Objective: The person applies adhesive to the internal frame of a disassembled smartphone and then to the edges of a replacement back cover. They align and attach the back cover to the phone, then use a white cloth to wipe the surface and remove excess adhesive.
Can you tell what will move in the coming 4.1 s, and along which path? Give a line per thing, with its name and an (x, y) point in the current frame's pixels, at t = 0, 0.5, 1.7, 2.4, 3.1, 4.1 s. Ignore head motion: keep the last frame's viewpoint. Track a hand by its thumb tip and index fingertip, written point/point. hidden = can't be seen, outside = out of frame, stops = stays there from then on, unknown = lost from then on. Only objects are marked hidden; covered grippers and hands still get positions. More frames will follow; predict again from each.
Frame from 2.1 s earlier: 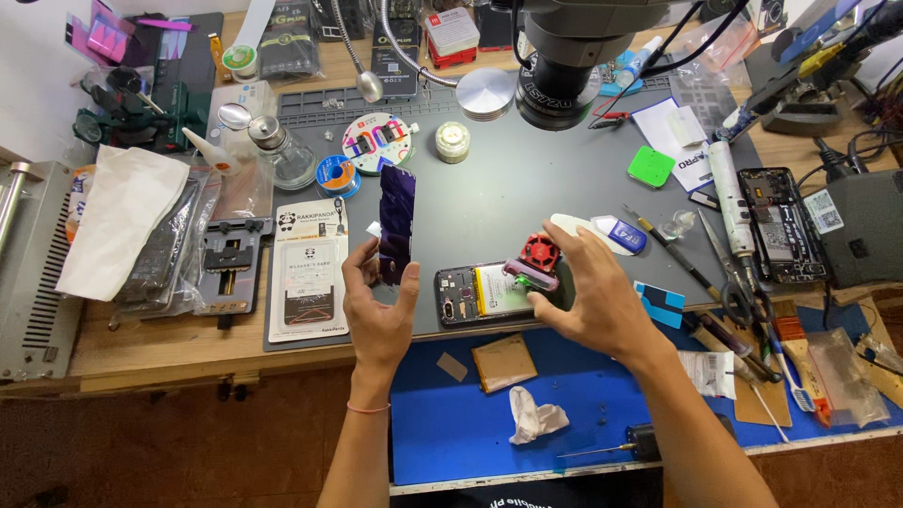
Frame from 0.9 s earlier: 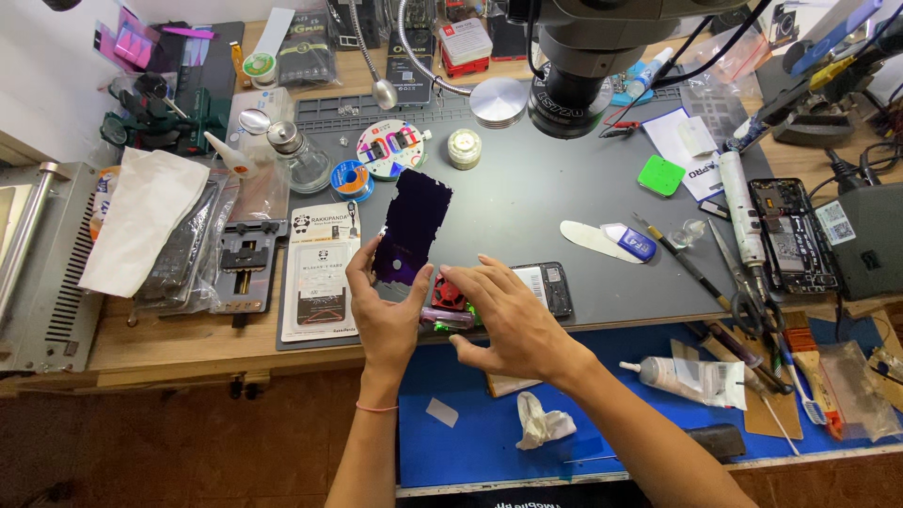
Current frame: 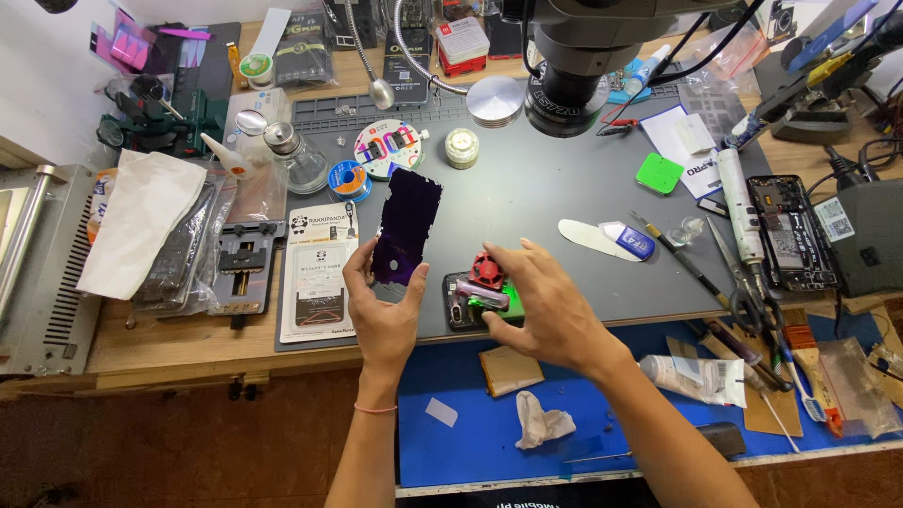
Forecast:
small red fan with UV lamp: (484, 281) (563, 290) (474, 292) (555, 305) (469, 289) (458, 289)
right hand: (485, 317)/(487, 244) (568, 329)/(586, 255) (478, 325)/(474, 255) (558, 346)/(571, 271) (471, 323)/(467, 253) (460, 323)/(450, 252)

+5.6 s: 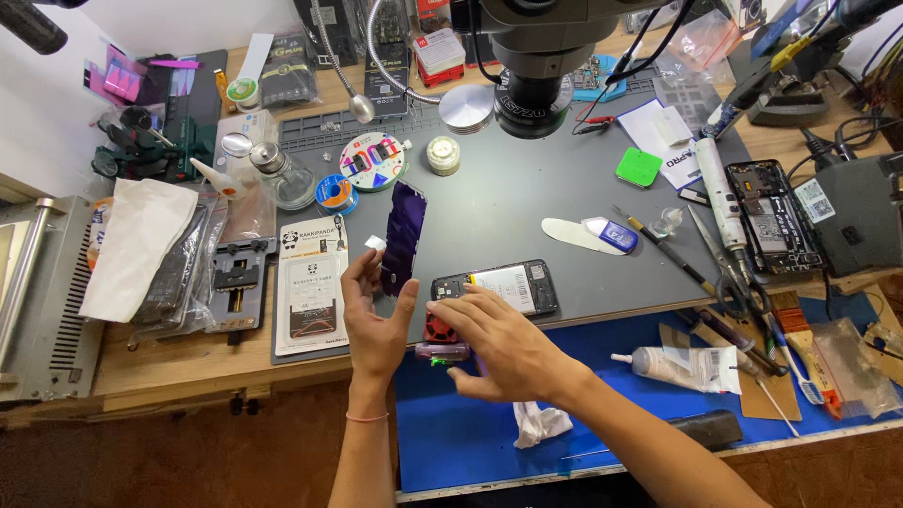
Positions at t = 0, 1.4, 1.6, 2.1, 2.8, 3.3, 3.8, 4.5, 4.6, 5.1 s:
small red fan with UV lamp: (442, 339) (515, 268) (543, 282) (531, 277) (539, 278) (549, 300) (504, 327) (448, 335) (445, 334) (435, 305)
right hand: (449, 371)/(426, 304) (521, 303)/(526, 230) (548, 315)/(559, 243) (535, 312)/(544, 238) (545, 315)/(552, 237) (553, 337)/(561, 261) (516, 361)/(507, 289) (459, 371)/(439, 299) (456, 371)/(434, 299) (444, 337)/(425, 269)

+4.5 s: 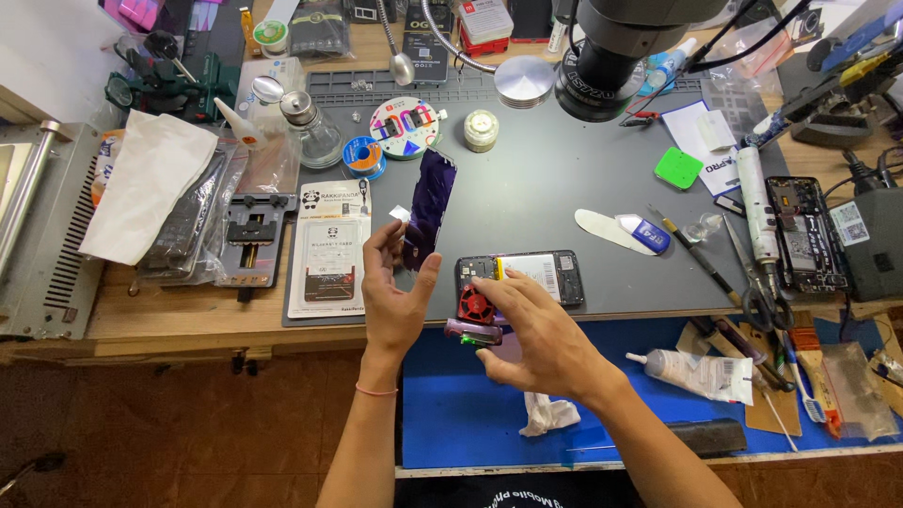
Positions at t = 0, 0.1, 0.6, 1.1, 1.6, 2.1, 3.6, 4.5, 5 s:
purple phone back cover: (429, 210) (430, 211) (426, 210) (428, 209) (427, 210) (427, 211) (521, 314) (520, 279) (513, 266)
small red fan with UV lamp: (474, 316) (471, 315) (464, 284) (474, 272) (494, 268) (516, 247) (538, 175) stops
left hand: (436, 257)/(396, 223) (436, 257)/(396, 223) (435, 255)/(395, 222) (434, 255)/(395, 222) (435, 256)/(395, 223) (436, 257)/(395, 224) (484, 353)/(475, 276) (481, 313)/(467, 245) (491, 299)/(479, 235)
right hand: (481, 354)/(471, 278) (478, 353)/(466, 278) (469, 318)/(460, 246) (477, 306)/(474, 233) (501, 303)/(504, 228) (516, 283)/(530, 203) (561, 342)/(562, 268) (558, 309)/(562, 239) (565, 286)/(574, 222)

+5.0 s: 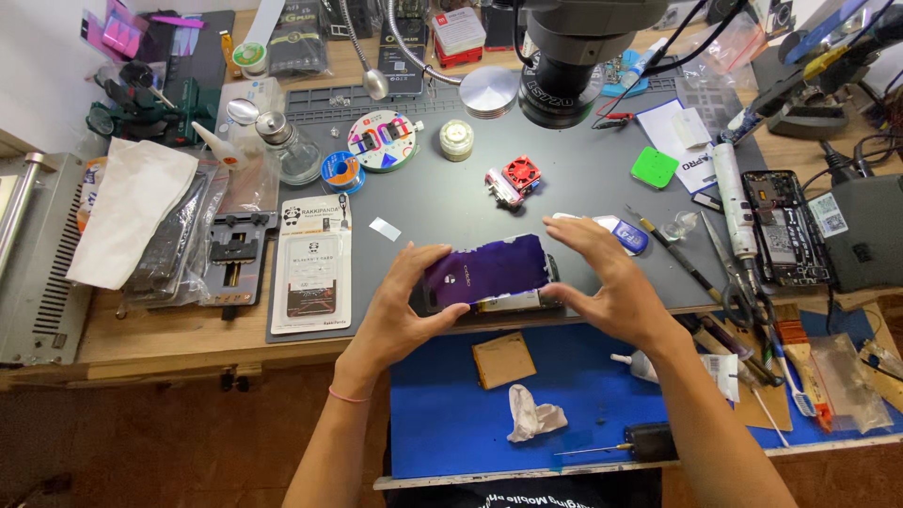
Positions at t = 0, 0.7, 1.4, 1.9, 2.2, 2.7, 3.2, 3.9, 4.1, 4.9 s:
purple phone back cover: (487, 274) (446, 245) (446, 287) (342, 261) (287, 250) (344, 230) stops
white adhesive tube: (653, 368) (653, 368) (562, 375) (497, 368) (536, 319) (525, 295) (515, 289) stops
left hand: (468, 307)/(452, 245) (431, 281)/(403, 230) (427, 346)/(496, 295) (317, 311)/(393, 267) (276, 299)/(340, 241) (324, 267)/(384, 229) stops
right hand: (539, 291)/(545, 228) (604, 282)/(604, 277) (536, 402)/(537, 347) (515, 416)/(488, 331) (530, 336)/(525, 308) (529, 295)/(533, 285) (520, 288)/(527, 286) stops

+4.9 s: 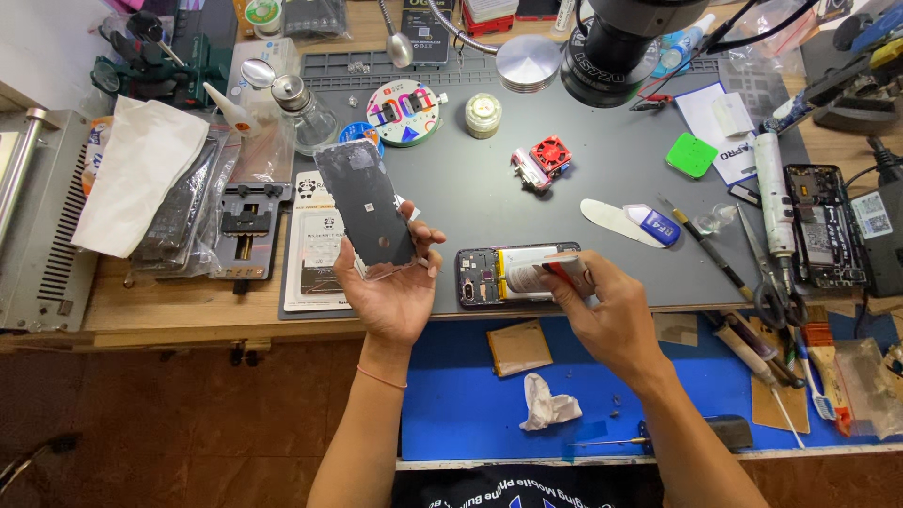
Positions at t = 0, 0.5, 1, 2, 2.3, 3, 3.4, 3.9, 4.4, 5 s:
purple phone back cover: (365, 206) (364, 206) (366, 206) (367, 206) (367, 208) (380, 224) (401, 235) stops
white adhesive tube: (545, 275) (539, 263) (532, 263) (538, 277) (531, 275) (566, 306) (560, 322) stops
left hand: (343, 240)/(407, 205) (343, 240)/(407, 205) (342, 240)/(407, 204) (342, 241)/(408, 205) (343, 241)/(408, 206) (349, 263)/(428, 226) (366, 280)/(454, 240) stops
right hand: (547, 273)/(557, 272) (543, 263)/(550, 260) (530, 266)/(542, 267) (539, 279)/(551, 276) (527, 276)/(539, 275) (592, 306)/(597, 265) (601, 325)/(581, 293) stops

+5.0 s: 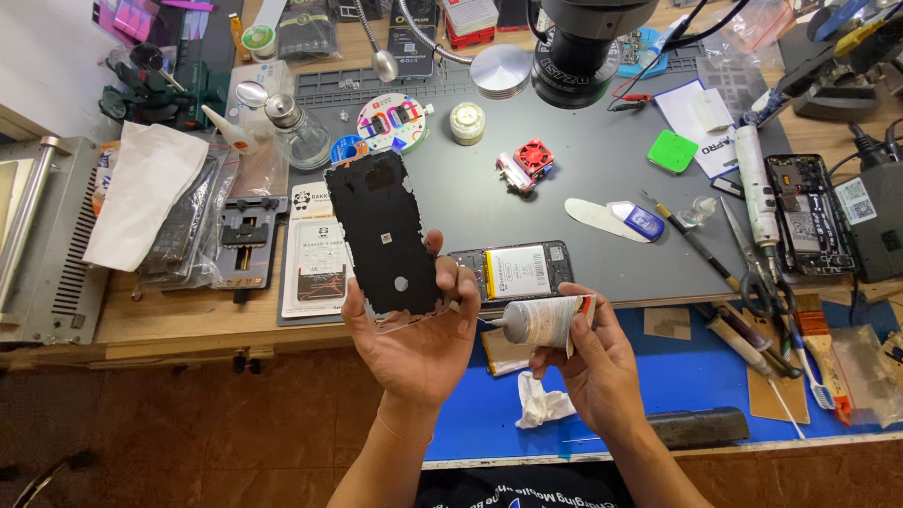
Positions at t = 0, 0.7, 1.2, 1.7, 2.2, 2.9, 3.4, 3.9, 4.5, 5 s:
purple phone back cover: (384, 237) (385, 237) (408, 259) (407, 232) (519, 327) (518, 275) (512, 270) stops
white adhesive tube: (546, 320) (546, 320) (536, 324) (634, 354) (682, 359) (658, 347) stops
left hand: (352, 280)/(436, 239) (355, 283)/(437, 239) (387, 315)/(464, 257) (390, 275)/(451, 231) (498, 368)/(492, 292) (477, 308)/(465, 237) (474, 305)/(461, 237) (473, 307)/(463, 243) (474, 305)/(470, 267) (473, 297)/(477, 284)
right hand: (580, 318)/(562, 292) (580, 318)/(561, 290) (563, 327)/(546, 305) (629, 367)/(623, 331) (655, 395)/(673, 322) (564, 305)/(560, 243) (550, 299)/(547, 234) (552, 297)/(546, 235) (517, 287)/(512, 269) (512, 285)/(490, 279)

